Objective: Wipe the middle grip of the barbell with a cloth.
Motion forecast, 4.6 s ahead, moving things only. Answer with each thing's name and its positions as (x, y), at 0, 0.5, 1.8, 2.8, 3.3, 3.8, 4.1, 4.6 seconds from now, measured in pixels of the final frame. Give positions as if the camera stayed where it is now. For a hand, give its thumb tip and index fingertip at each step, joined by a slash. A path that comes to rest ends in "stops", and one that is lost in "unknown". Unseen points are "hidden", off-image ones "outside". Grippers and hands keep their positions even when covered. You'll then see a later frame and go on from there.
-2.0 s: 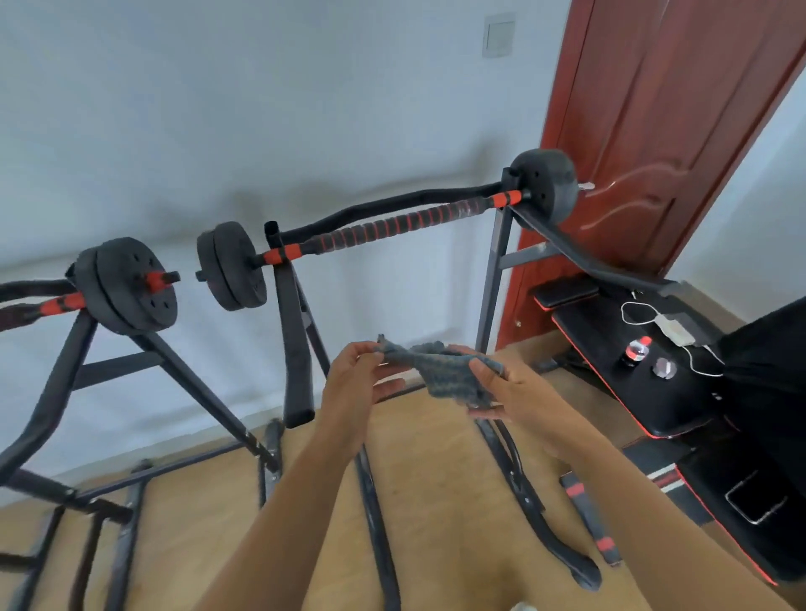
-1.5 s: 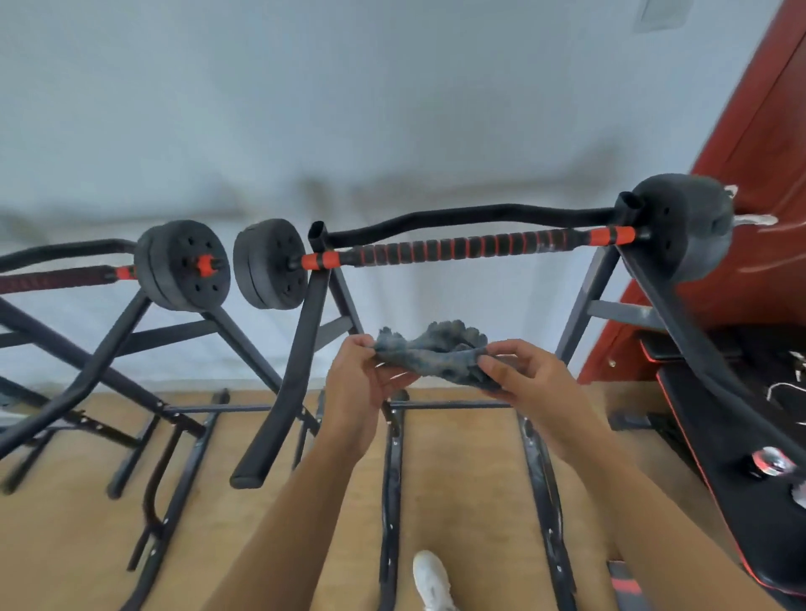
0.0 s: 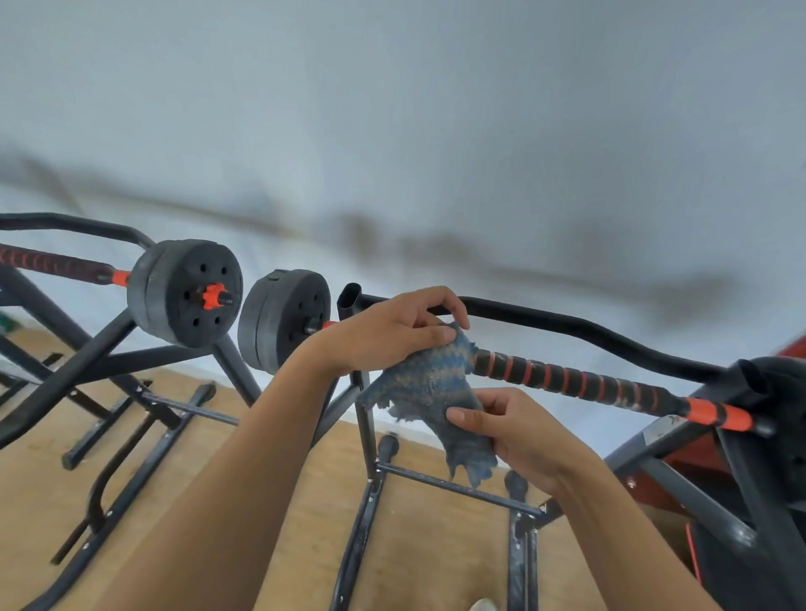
gray-blue cloth: (435, 393) (443, 417) (518, 449) (519, 414) (507, 439) (493, 441) (481, 424) (444, 394)
left hand: (454, 327)/(463, 326) (436, 333)/(444, 329) (482, 419)/(487, 395) (479, 381)/(464, 387) (484, 419)/(470, 393) (474, 380)/(494, 396) (462, 405)/(465, 391) (429, 374)/(430, 368)
right hand: (448, 407)/(441, 413) (474, 407)/(478, 404) (571, 439)/(560, 410) (588, 396)/(582, 412) (563, 443)/(574, 415) (506, 418)/(502, 379) (514, 406)/(509, 396) (453, 382)/(465, 369)

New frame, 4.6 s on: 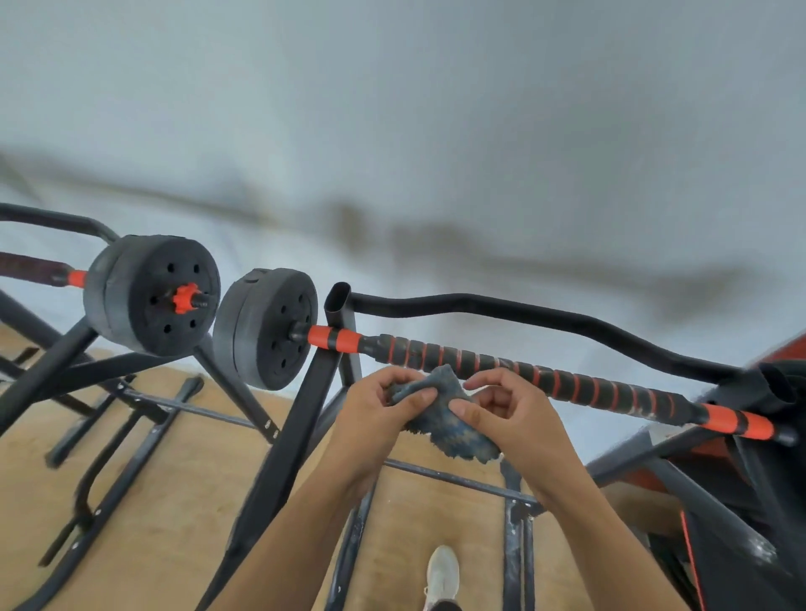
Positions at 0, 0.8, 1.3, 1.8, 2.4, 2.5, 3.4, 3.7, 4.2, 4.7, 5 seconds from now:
gray-blue cloth: (445, 412) (372, 385) (276, 352) (341, 338) (315, 336) (316, 344) (324, 371) (303, 375) (305, 382) (305, 388) (305, 379)
barbell with black and orange ribbed grip: (516, 375) (516, 375) (516, 375) (512, 372) (501, 378) (508, 386) (508, 413) (522, 422) stops
left hand: (427, 390)/(428, 382) (303, 353)/(381, 340) (294, 339)/(273, 340) (353, 350)/(338, 324) (323, 367)/(336, 329) (300, 371)/(309, 329) (358, 401)/(376, 389) (301, 396)/(310, 378) (324, 414)/(344, 391) (314, 434)/(343, 391) (308, 405)/(310, 391)
right hand: (455, 400)/(467, 384) (382, 351)/(387, 343) (454, 345)/(446, 322) (454, 369)/(454, 356) (450, 380)/(454, 357) (453, 395)/(460, 369) (470, 440)/(464, 427) (471, 422)/(470, 388) (459, 441)/(456, 414) (477, 434)/(477, 402) (475, 443)/(480, 417)

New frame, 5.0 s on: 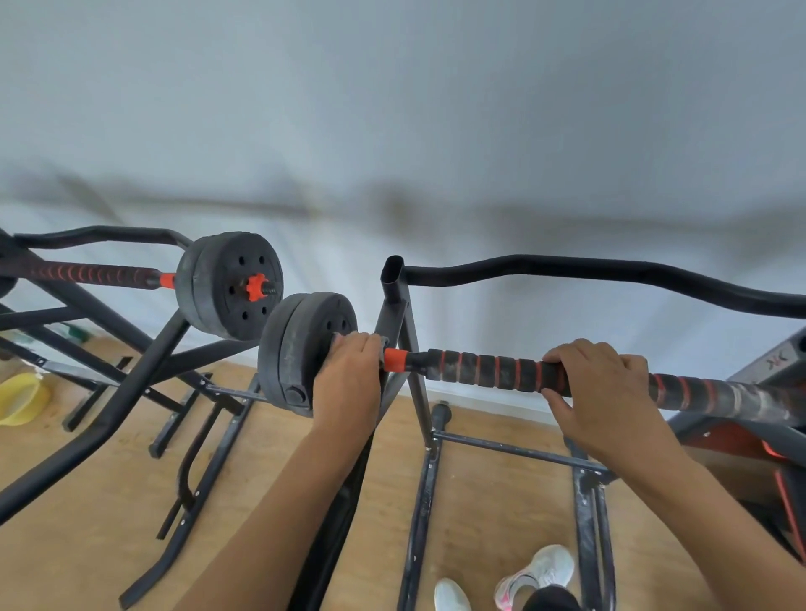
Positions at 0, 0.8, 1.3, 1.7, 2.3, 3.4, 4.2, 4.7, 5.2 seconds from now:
gray-blue cloth: (373, 345) (360, 375) (468, 500) (526, 514) (459, 514) (424, 426) (420, 423) (432, 398) (440, 375)
barbell with black and orange ribbed grip: (586, 380) (598, 400) (609, 429) (600, 451) (600, 451) (584, 455) (585, 443) (580, 430) (579, 416)
left hand: (378, 368)/(379, 355) (411, 387)/(418, 375) (448, 477)/(469, 453) (495, 489)/(546, 475) (433, 503)/(435, 498) (402, 446)/(396, 431) (394, 411)/(399, 419) (428, 399)/(407, 409) (451, 407)/(412, 398)
right hand: (543, 391)/(546, 367) (552, 420)/(556, 403) (595, 450)/(581, 429) (551, 571)/(513, 495) (452, 498)/(441, 493) (418, 414)/(420, 439) (433, 429)/(420, 417) (435, 394)/(431, 414) (439, 365)/(428, 378)

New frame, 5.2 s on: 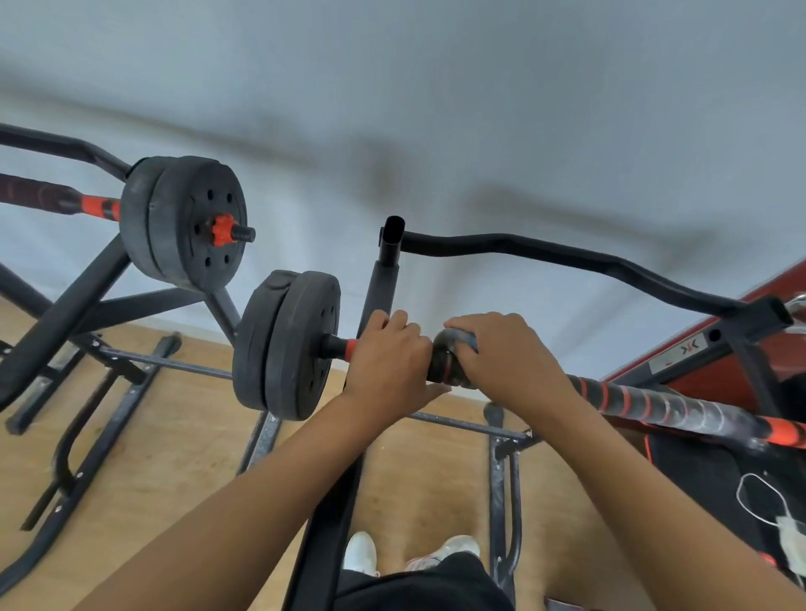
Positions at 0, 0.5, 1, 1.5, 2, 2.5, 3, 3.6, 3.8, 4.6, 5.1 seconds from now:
gray-blue cloth: (456, 341) (461, 340) (445, 347) (449, 343) (453, 349) (447, 361) (444, 326) (454, 310) (468, 319) (462, 298) (469, 299)
barbell with black and orange ribbed grip: (554, 387) (554, 381) (554, 374) (550, 375) (548, 368) (541, 358) (551, 357) (555, 352) (548, 343) (554, 330) (546, 326)
left hand: (452, 375)/(411, 364) (455, 363)/(420, 352) (439, 354)/(418, 353) (442, 371)/(419, 357) (452, 368)/(435, 328) (436, 339)/(430, 321) (442, 336)/(418, 333) (446, 324)/(433, 324) (441, 340)/(431, 333) (446, 310)/(436, 301) (433, 301)/(427, 301)
right hand: (457, 332)/(441, 344) (457, 332)/(443, 322) (462, 380)/(438, 342) (453, 337)/(445, 356) (463, 347)/(445, 330) (449, 383)/(431, 331) (460, 333)/(446, 323) (460, 313)/(452, 303) (465, 344)/(454, 286) (467, 325)/(454, 293) (464, 323)/(461, 277)

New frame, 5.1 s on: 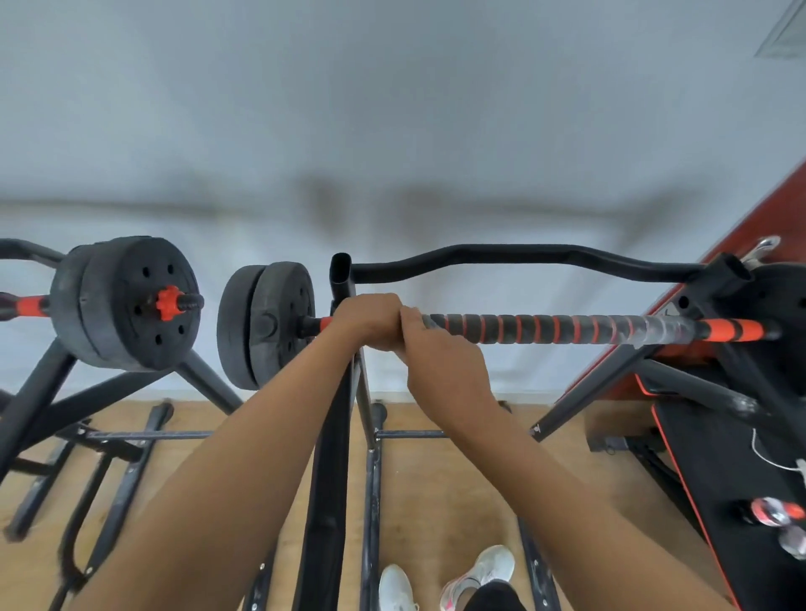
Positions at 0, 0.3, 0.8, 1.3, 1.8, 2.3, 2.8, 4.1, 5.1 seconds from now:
gray-blue cloth: (427, 324) (446, 376) (467, 330) (425, 313) (433, 302) (430, 314) (423, 307) (421, 308) (440, 334)
barbell with black and orange ribbed grip: (516, 329) (515, 324) (527, 323) (512, 328) (520, 326) (515, 316) (513, 311) (509, 308) (501, 306)
left hand: (396, 330)/(388, 333) (416, 341)/(395, 328) (413, 336)/(404, 323) (404, 332)/(399, 332) (429, 346)/(407, 323) (424, 343)/(406, 328) (404, 314)/(398, 320) (422, 337)/(402, 329) (408, 322)/(404, 317)
right hand: (427, 349)/(414, 303) (434, 365)/(434, 361) (461, 295)/(467, 298) (418, 306)/(425, 324) (428, 298)/(426, 304) (431, 318)/(427, 310) (432, 319)/(423, 311) (436, 322)/(423, 299) (433, 328)/(436, 325)

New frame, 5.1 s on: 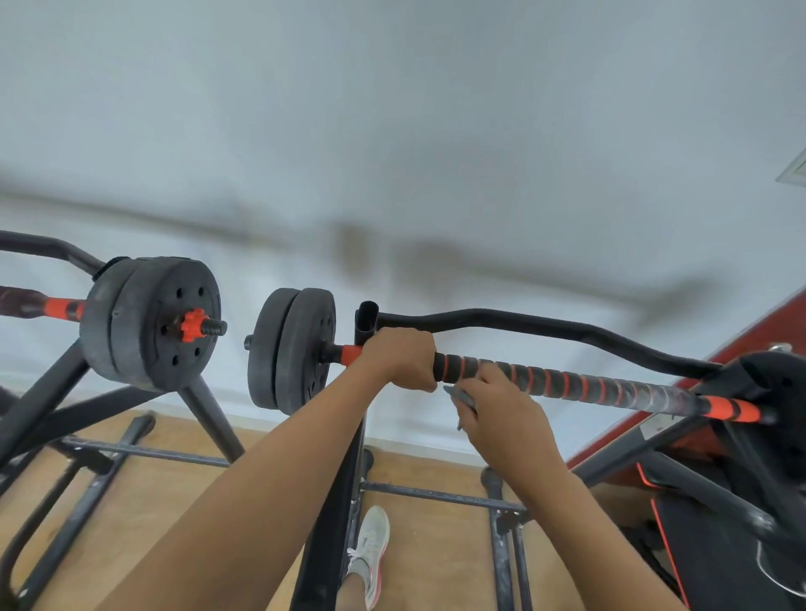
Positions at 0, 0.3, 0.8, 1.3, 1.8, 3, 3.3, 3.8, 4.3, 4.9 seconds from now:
gray-blue cloth: (460, 398) (473, 364) (473, 366) (475, 371) (458, 377) (485, 348) (478, 374) (471, 363) (483, 386) (476, 374)
barbell with black and orange ribbed grip: (523, 379) (529, 381) (535, 393) (537, 396) (530, 393) (531, 396) (538, 396) (536, 396) (533, 398) (535, 404)
left hand: (425, 379)/(421, 372) (426, 373)/(419, 371) (443, 395)/(431, 364) (447, 394)/(429, 373) (437, 382)/(419, 382) (441, 392)/(435, 373) (445, 395)/(435, 374) (445, 386)/(429, 377) (443, 389)/(434, 377) (448, 404)/(437, 376)
right hand: (454, 392)/(455, 388) (467, 358)/(473, 362) (467, 368)/(471, 371) (467, 367)/(473, 371) (449, 374)/(453, 375) (478, 348)/(479, 357) (473, 374)/(474, 389) (466, 362)/(469, 369) (473, 389)/(480, 385) (470, 373)/(473, 376)

